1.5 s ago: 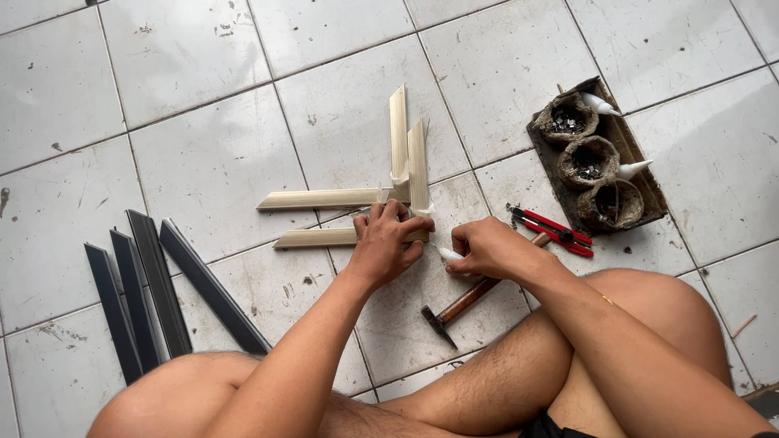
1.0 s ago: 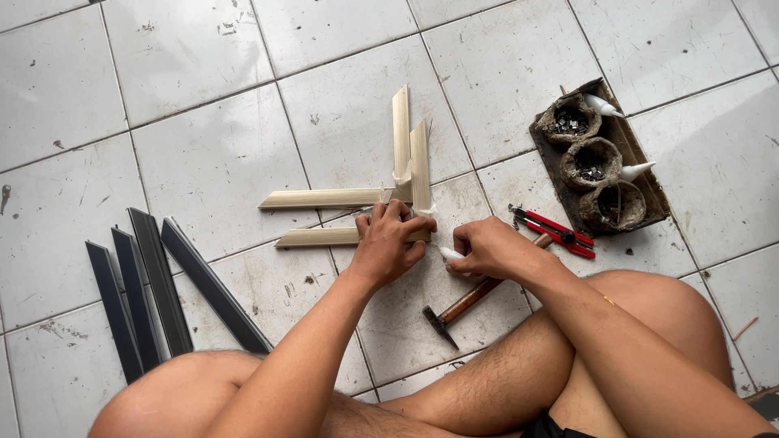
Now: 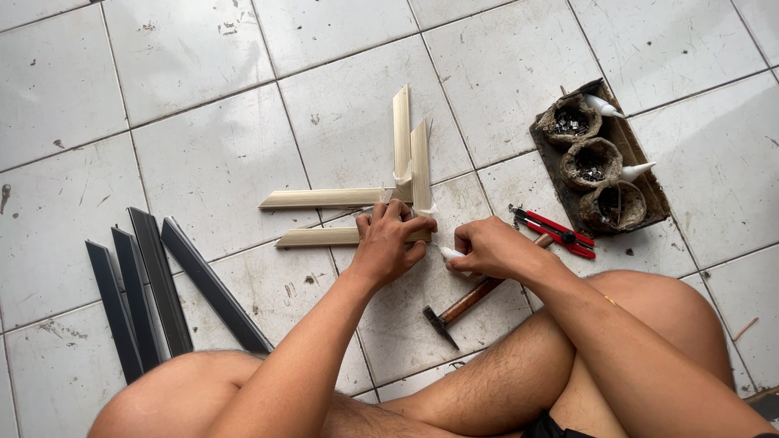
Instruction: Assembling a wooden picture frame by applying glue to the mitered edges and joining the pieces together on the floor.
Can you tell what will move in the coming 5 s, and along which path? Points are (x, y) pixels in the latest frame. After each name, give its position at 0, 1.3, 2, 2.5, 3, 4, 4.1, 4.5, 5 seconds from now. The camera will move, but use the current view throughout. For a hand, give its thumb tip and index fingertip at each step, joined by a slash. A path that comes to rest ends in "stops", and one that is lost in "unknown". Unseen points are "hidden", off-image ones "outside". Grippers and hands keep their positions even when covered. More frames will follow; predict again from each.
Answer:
small white glue bottle: (454, 254) (453, 254) (452, 254) (489, 201) (517, 176) (510, 176) stops
right hand: (457, 266)/(469, 263) (454, 266)/(469, 262) (454, 268)/(470, 263) (484, 215)/(492, 202) (517, 187)/(525, 153) (448, 249)/(442, 237) (449, 249)/(448, 235) (453, 240)/(463, 238) (448, 237)/(459, 238)

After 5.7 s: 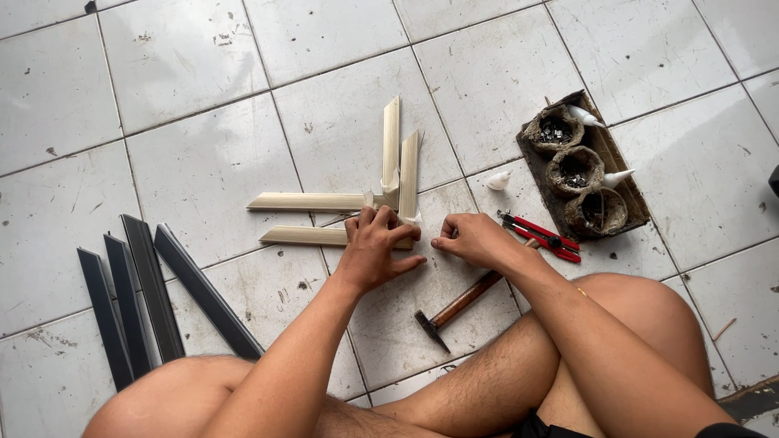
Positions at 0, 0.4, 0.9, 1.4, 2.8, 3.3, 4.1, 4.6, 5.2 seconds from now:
L-shaped cream wooden frame half: (405, 224) (405, 224) (406, 226) (414, 231) (399, 224) (391, 222) (394, 221) (383, 218) (393, 226)
small white glue bottle: (497, 181) (497, 181) (497, 181) (497, 181) (497, 181) (497, 181) (497, 181) (481, 186) (464, 191)
left hand: (414, 257)/(413, 238) (408, 254)/(411, 238) (409, 254)/(411, 237) (426, 255)/(423, 220) (392, 207)/(334, 165) (387, 206)/(347, 170) (397, 242)/(402, 183) (398, 242)/(392, 211) (403, 247)/(407, 207)
right hand: (438, 247)/(449, 248) (438, 249)/(448, 251) (438, 249)/(448, 251) (445, 244)/(419, 235) (417, 244)/(416, 234) (416, 240)/(403, 225) (411, 240)/(396, 218) (495, 154)/(494, 156) (450, 200)/(444, 198)

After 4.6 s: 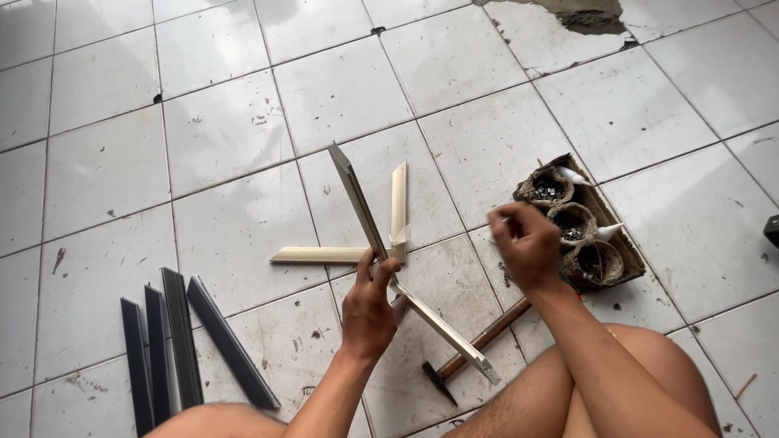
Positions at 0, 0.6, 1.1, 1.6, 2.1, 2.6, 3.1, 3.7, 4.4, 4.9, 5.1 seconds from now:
L-shaped cream wooden frame half: (389, 275) (399, 283) (400, 286) stops
small white glue bottle: (477, 246) (463, 250) (443, 290) (439, 290) (438, 289) (437, 291) (437, 291) (438, 293) (439, 292) (487, 234) (489, 242)
left hand: (405, 298)/(398, 269) (409, 303)/(410, 266) (407, 306)/(412, 271) (407, 306)/(415, 273) (406, 306)/(416, 274) (405, 306)/(415, 275) (405, 307)/(416, 276) (407, 308)/(417, 277) (407, 307)/(417, 276) stops
right hand: (490, 217)/(490, 219) (452, 258)/(447, 256) (435, 305)/(434, 300) (432, 304)/(429, 299) (431, 303)/(434, 305) (425, 302)/(440, 313) (423, 301)/(445, 314) (423, 304)/(457, 317) (424, 302)/(451, 318) (480, 244)/(480, 227) (487, 255)/(482, 237)

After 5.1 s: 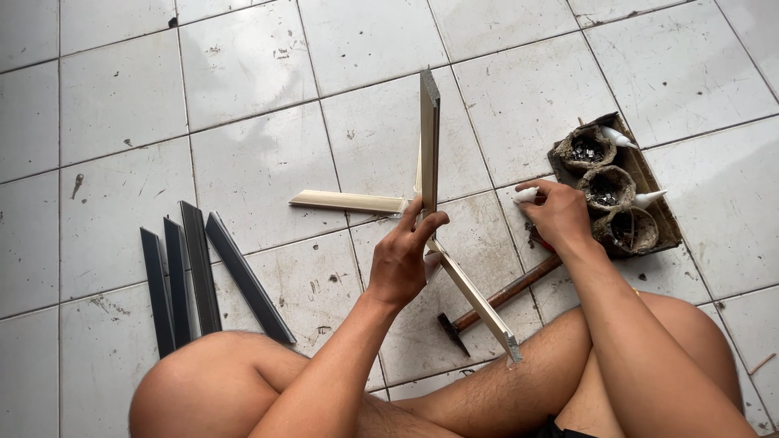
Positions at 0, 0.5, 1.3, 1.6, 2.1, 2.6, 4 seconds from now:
L-shaped cream wooden frame half: (431, 237) (423, 229) (443, 236) (445, 237) (447, 242) (445, 243) (437, 241)
left hand: (436, 254)/(446, 219) (432, 240)/(429, 205) (426, 209)/(429, 198) (427, 212)/(428, 203) (430, 219)/(432, 210) (430, 222)/(429, 213) (427, 218)/(424, 207)
right hand: (520, 211)/(517, 191) (442, 276)/(441, 218) (476, 207)/(479, 220) (473, 208)/(479, 221) (472, 210)/(480, 222) (469, 211)/(482, 225) (466, 210)/(469, 226)

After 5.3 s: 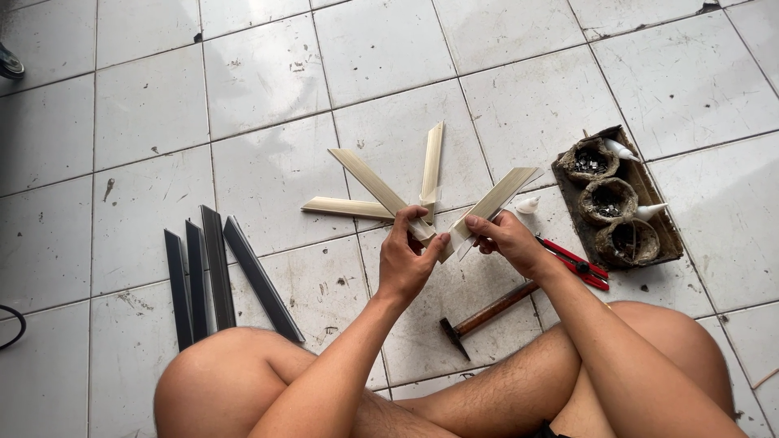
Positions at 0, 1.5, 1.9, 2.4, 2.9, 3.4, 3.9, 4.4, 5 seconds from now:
L-shaped cream wooden frame half: (439, 246) (453, 239) (446, 240) (450, 239) (454, 219) (425, 202) (437, 213) stops
small white glue bottle: (527, 206) (527, 206) (527, 206) (527, 206) (527, 206) (527, 206) (522, 196) (519, 184) (495, 227)
left hand: (448, 236)/(426, 214) (376, 215)/(406, 248) (451, 228)/(439, 255) (469, 241)/(450, 258) (492, 252)/(464, 209) (385, 214)/(369, 202) stops
right hand: (470, 220)/(473, 234) (486, 204)/(485, 220) (479, 208)/(477, 223) (484, 207)/(478, 217) (453, 231)/(457, 216) (535, 209)/(568, 169) (527, 206)/(533, 204) (532, 181)/(538, 202) (492, 219)/(505, 214)

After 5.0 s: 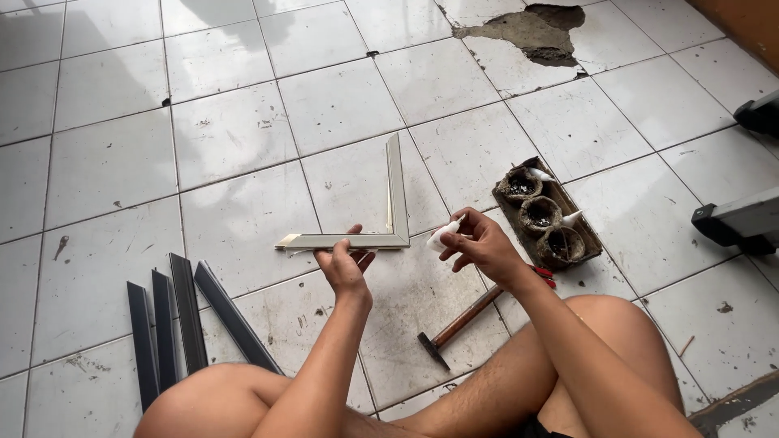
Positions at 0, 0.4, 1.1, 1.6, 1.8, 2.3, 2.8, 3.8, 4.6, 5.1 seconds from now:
L-shaped cream wooden frame half: (397, 237) (392, 243) (401, 245) (406, 249) (407, 250) (408, 249) (408, 251) (407, 250) (413, 245) (407, 243)
small white glue bottle: (443, 236) (460, 260) (442, 258) (434, 259) (435, 258) (437, 257) (437, 257) (438, 259) (478, 231) (475, 228)
left hand: (344, 242)/(331, 239) (341, 246)/(327, 242) (349, 239)/(341, 234) (354, 241)/(346, 236) (355, 242)/(346, 237) (355, 240)/(347, 236) (355, 241)/(348, 236) (353, 243)/(345, 237) (355, 240)/(352, 239) (350, 236)/(346, 234)
right hand: (440, 232)/(450, 230) (450, 258)/(460, 246) (431, 266)/(435, 262) (426, 268)/(428, 267) (427, 266)/(429, 265) (427, 265)/(431, 267) (427, 265)/(432, 269) (430, 267)/(436, 275) (473, 240)/(476, 226) (446, 232)/(442, 251)

